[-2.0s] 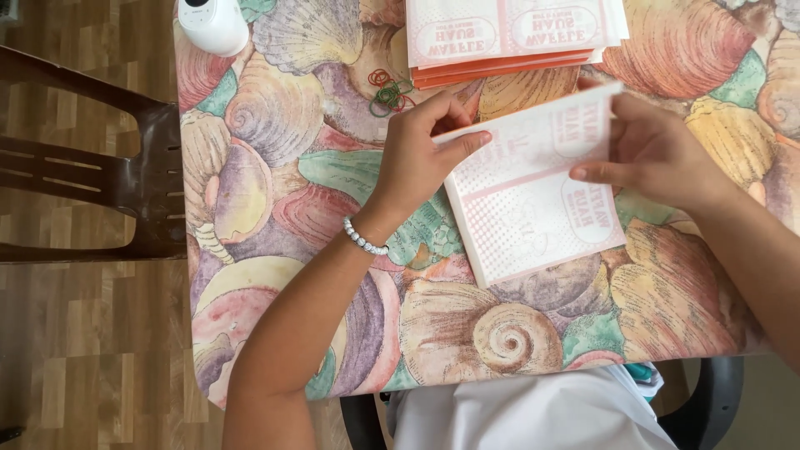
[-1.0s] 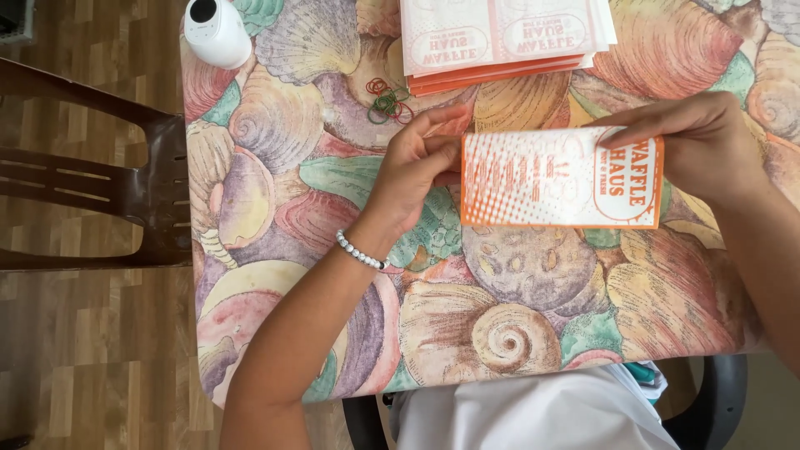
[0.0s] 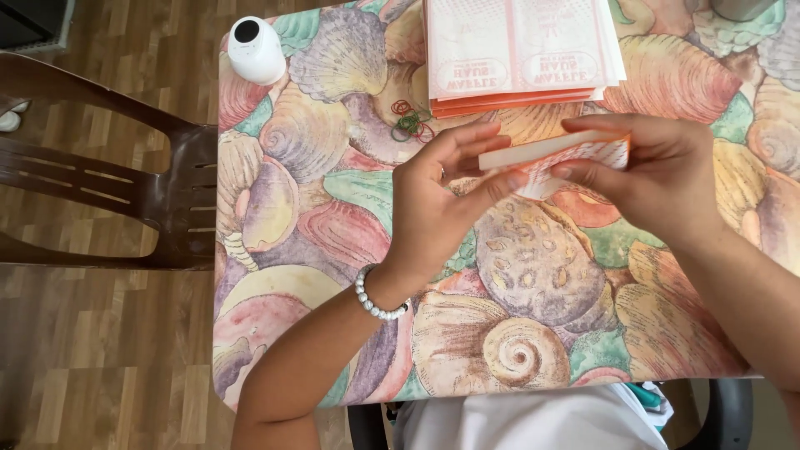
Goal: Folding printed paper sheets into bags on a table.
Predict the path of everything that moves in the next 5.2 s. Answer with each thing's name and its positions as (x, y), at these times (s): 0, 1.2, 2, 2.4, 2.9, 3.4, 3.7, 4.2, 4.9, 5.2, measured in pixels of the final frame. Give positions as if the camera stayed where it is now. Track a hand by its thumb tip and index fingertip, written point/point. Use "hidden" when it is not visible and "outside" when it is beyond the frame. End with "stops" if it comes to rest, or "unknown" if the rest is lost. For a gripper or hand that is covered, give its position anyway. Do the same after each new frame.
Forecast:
orange and white folded waffle bag: (554, 162) (504, 203) (537, 177) (525, 186) (508, 208) (541, 188) (541, 172) (551, 223) (541, 166) (548, 169)
left hand: (522, 182)/(500, 129) (483, 165)/(486, 150) (487, 160)/(483, 149) (487, 156)/(482, 152) (487, 165)/(480, 163) (485, 170)/(481, 167) (483, 169)/(480, 162) (492, 175)/(489, 178) (477, 171)/(465, 155) (498, 201)/(501, 166)
right hand: (560, 171)/(574, 123) (539, 254)/(525, 214) (576, 162)/(588, 149) (574, 174)/(608, 155) (570, 239)/(564, 197) (610, 185)/(608, 96) (605, 147)/(612, 129) (576, 138)/(583, 132) (505, 203)/(525, 207) (520, 220)/(523, 216)

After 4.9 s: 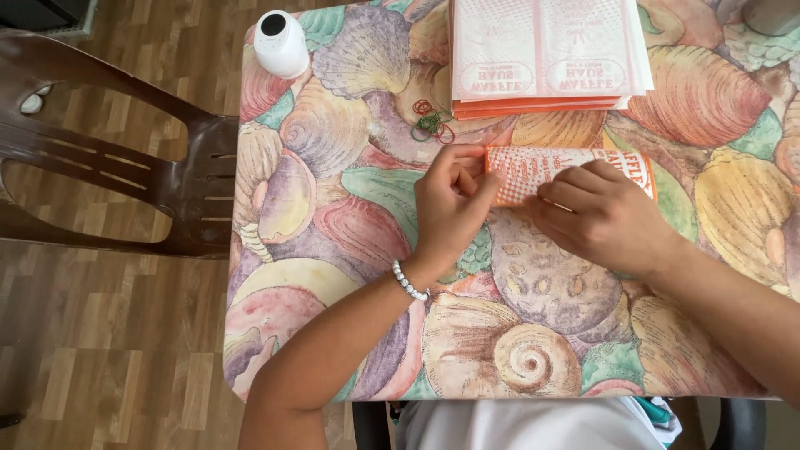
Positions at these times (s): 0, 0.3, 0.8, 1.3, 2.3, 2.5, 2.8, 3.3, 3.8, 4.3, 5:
orange and white folded waffle bag: (565, 172) (570, 175) (581, 176) (577, 175) (566, 178) (575, 175) (565, 175) (569, 175) (563, 184) (573, 185) (664, 205)
left hand: (499, 174)/(488, 157) (517, 205)/(522, 171) (517, 217)/(525, 169) (516, 220)/(526, 172) (513, 224)/(522, 174) (514, 222)/(522, 173) (516, 222)/(522, 170) (512, 221)/(516, 168) (522, 187)/(495, 168) (494, 153)/(497, 157) (549, 167)/(570, 187)
right hand: (526, 207)/(546, 213) (539, 225)/(542, 221) (569, 224)/(567, 216) (588, 227)/(592, 217) (579, 148)/(563, 152) (637, 144)/(636, 159) (574, 235)/(572, 223) (535, 177)/(513, 154) (614, 167)/(606, 156) (613, 158)/(602, 141) (687, 170)/(699, 139)

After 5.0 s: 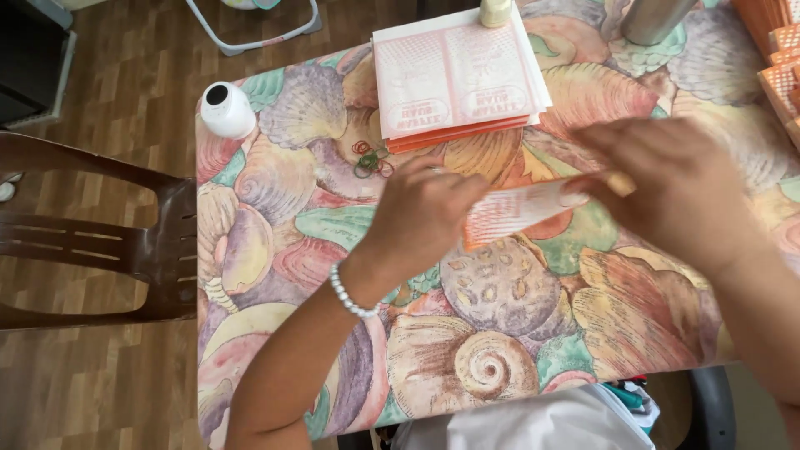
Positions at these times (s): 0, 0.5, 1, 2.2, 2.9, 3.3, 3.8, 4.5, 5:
orange and white folded waffle bag: (531, 207) outside outside hidden hidden hidden hidden hidden hidden
white printed waffle wrapper sheets: (454, 75) (454, 75) (454, 75) (447, 69) (444, 71) (444, 71) (444, 71) (432, 114) (421, 107)
small cream-colored bottle: (495, 13) (495, 13) (495, 13) (495, 13) (495, 13) (495, 13) (495, 13) (470, 48) (488, 14)
left hand: (457, 187)/(478, 201) (420, 139)/(419, 142) (408, 139)/(407, 124) (400, 112)/(395, 111) (401, 117)/(389, 105) (398, 114)/(396, 107) (392, 110)/(370, 83) (336, 102)/(353, 97) (355, 99)/(352, 114)
right hand: (576, 172)/(577, 145) outside (663, 33)/(672, 11) (437, 101)/(425, 104) (430, 103)/(434, 108) (429, 108)/(429, 108) (434, 101)/(424, 90) (444, 67)/(448, 44) (488, 11)/outside

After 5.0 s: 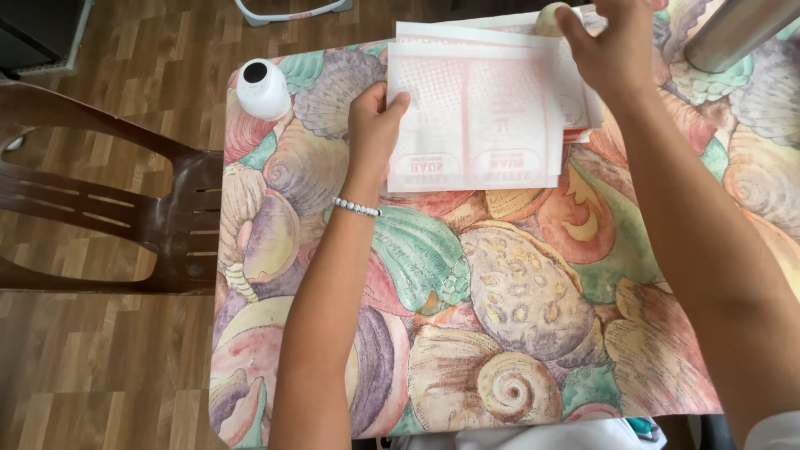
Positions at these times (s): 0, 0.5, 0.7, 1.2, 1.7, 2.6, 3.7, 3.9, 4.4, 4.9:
white printed waffle wrapper sheets: (475, 112) (528, 129) (532, 141) (532, 140) (535, 152) (523, 152) stops
small cream-colored bottle: (554, 21) (551, 42) (551, 42) (551, 42) (551, 42) (551, 42) (551, 42) (551, 42) (551, 42) hidden
left hand: (406, 96)/(402, 112) (444, 134)/(440, 119) (446, 149)/(439, 146) (444, 155)/(432, 176) (430, 150)/(416, 170) (439, 161)/(440, 137) (433, 167)/(438, 165) (435, 167)/(439, 149) (429, 164)/(437, 174) (432, 165)/(441, 159)
right hand: (560, 19)/(567, 4) (582, 137)/(595, 106) (580, 149)/(596, 140) (595, 146)/(600, 127) (606, 145)/(611, 135) (587, 158)/(613, 126) (577, 165)/(604, 135) (576, 165)/(600, 136) (578, 164)/(602, 141) (577, 164)/(593, 149)

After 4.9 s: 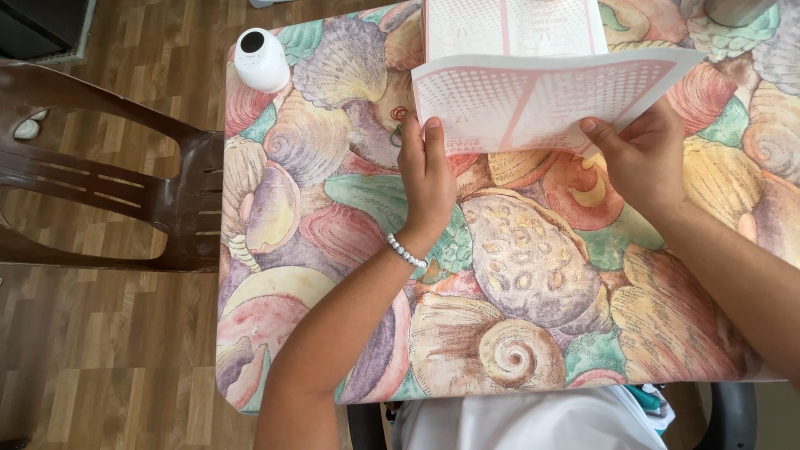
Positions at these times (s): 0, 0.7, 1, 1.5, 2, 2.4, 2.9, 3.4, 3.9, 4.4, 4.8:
white printed waffle wrapper sheets: (528, 104) (526, 99) (527, 103) (529, 111) (539, 231) (533, 235) (537, 243) stops
left hand: (432, 122)/(441, 118) (436, 124)/(444, 116) (437, 124)/(445, 119) (437, 131)/(443, 142) (421, 170)/(426, 156) (451, 178)/(460, 162) (454, 186)/(455, 186) (450, 187)/(449, 186) (452, 186)/(454, 192) (457, 188)/(452, 200) (455, 188)/(449, 202)
right hand: (586, 121)/(604, 104) (585, 123)/(598, 109) (591, 108)/(690, 13) (515, 52)/(532, 69) (510, 157)/(509, 166) (502, 168)/(512, 174) (497, 175)/(504, 175) (506, 179)/(507, 181) (511, 189)/(518, 190) (515, 190)/(521, 193) (511, 191)/(509, 191)

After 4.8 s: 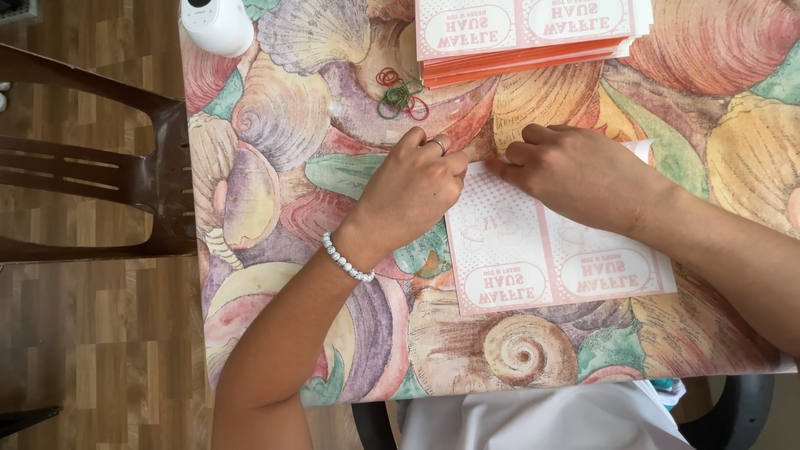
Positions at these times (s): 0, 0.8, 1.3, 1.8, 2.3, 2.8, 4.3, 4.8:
left hand: (452, 170)/(446, 186) (475, 183)/(482, 177) (469, 192)/(482, 170) (470, 191)/(496, 159) (484, 186)/(508, 159) (497, 186)/(519, 169) (538, 182)/(552, 168) (537, 168)/(567, 149)
right hand: (519, 172)/(516, 172) (524, 171)/(524, 177) (546, 170)/(534, 169) (561, 166)/(540, 164) (610, 156)/(596, 166) (627, 154)/(593, 145) (633, 155)/(599, 147) (653, 159)/(629, 148)

